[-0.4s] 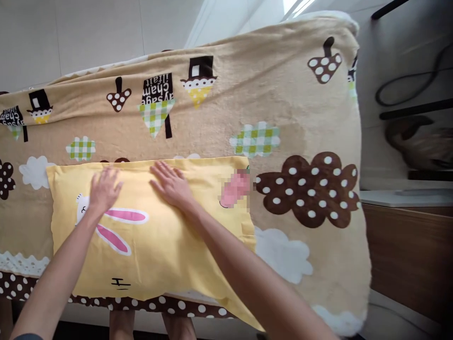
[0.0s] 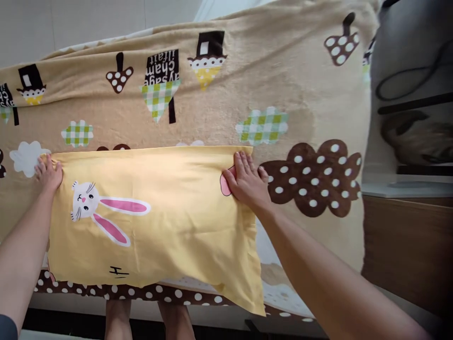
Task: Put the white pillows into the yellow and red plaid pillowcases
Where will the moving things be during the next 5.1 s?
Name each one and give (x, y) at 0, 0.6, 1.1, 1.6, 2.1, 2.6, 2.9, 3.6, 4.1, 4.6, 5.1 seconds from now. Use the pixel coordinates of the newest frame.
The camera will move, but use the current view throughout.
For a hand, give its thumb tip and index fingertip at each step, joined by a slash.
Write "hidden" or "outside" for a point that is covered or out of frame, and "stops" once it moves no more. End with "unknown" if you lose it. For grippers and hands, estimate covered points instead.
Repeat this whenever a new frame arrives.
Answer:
left hand: (60, 160)/(49, 155) (71, 200)/(62, 188) (135, 236)/(134, 215) (84, 248)/(70, 236) (121, 259)/(115, 248) (72, 255)/(60, 244) (59, 256)/(46, 250) (62, 215)/(55, 203) (124, 173)/(123, 160) (62, 162)/(54, 157) (92, 200)/(81, 187)
right hand: (228, 167)/(236, 152) (199, 207)/(201, 188) (140, 238)/(136, 220) (223, 261)/(229, 243) (137, 264)/(133, 251) (211, 261)/(225, 250) (238, 275)/(248, 259) (234, 220)/(238, 205) (138, 173)/(137, 159) (224, 167)/(234, 152) (173, 194)/(176, 175)

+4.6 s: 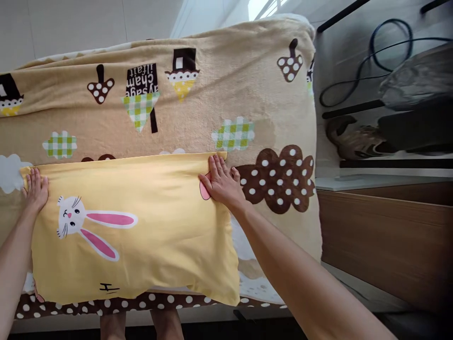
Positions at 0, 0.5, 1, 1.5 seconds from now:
left hand: (45, 174)/(35, 168) (78, 213)/(66, 200) (109, 241)/(102, 222) (53, 261)/(43, 249)
right hand: (204, 172)/(212, 156) (159, 201)/(160, 182) (144, 232)/(146, 211) (204, 256)/(212, 238)

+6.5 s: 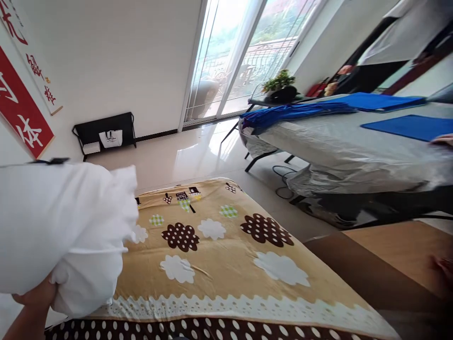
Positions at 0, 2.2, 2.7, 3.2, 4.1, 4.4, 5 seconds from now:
plain white pillow: (71, 231) (264, 235) stops
left hand: (56, 251)/(44, 238) (215, 292)/(209, 285) (213, 314)/(211, 315) outside/(404, 338) unknown

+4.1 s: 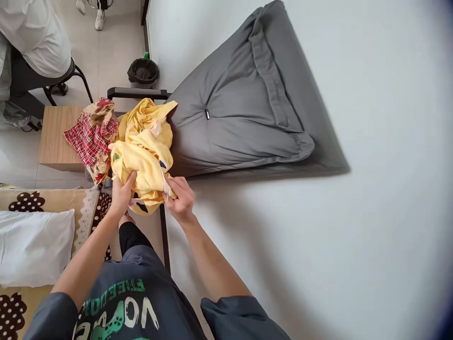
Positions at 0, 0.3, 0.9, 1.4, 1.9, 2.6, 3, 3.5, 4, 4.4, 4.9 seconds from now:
yellow zippered pillowcase with carrot print: (140, 172) (87, 207) outside hidden hidden hidden hidden hidden hidden hidden hidden
crumpled yellow pillowcase: (150, 121) (150, 121) (128, 157) outside outside hidden hidden hidden hidden hidden hidden
left hand: (137, 170)/(135, 167) (56, 203)/(66, 199) outside outside outside outside unknown
right hand: (162, 188)/(155, 178) (148, 193)/(147, 181) unknown

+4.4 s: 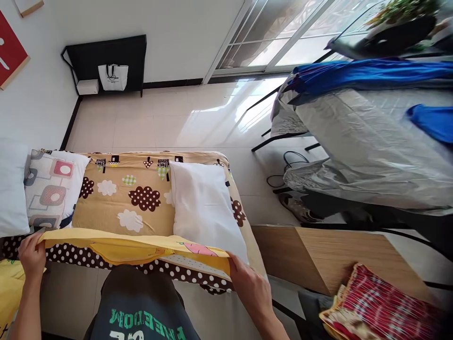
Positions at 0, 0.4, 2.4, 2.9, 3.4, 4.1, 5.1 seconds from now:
yellow zippered pillowcase with carrot print: (134, 247) (130, 253) (138, 201) stops
left hand: (43, 237)/(46, 233) (49, 262)/(47, 261) (86, 222)/(85, 223) (84, 226)/(83, 225) (84, 222)/(80, 222) (122, 209)/(122, 210) (97, 220)/(88, 217)
right hand: (231, 263)/(223, 256) (223, 280)/(212, 276) (173, 243)/(177, 247) (177, 243)/(181, 246) (178, 248)/(183, 250) (149, 212)/(147, 213) (175, 243)/(175, 250)

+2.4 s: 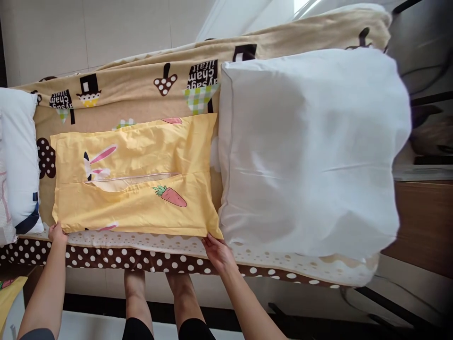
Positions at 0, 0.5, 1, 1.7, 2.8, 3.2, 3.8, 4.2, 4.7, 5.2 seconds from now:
left hand: (60, 219)/(59, 219) (58, 224)/(58, 220) (53, 222)/(50, 221) (110, 190)/(112, 189) (72, 216)/(57, 214) (75, 218)/(64, 217) (106, 213)/(95, 206) (93, 207)/(82, 200) (102, 210)/(102, 199) (89, 182)/(85, 172)
right hand: (205, 233)/(211, 236) (209, 226)/(215, 230) (213, 237)/(221, 238) (158, 187)/(154, 188) (206, 228)/(207, 238) unknown

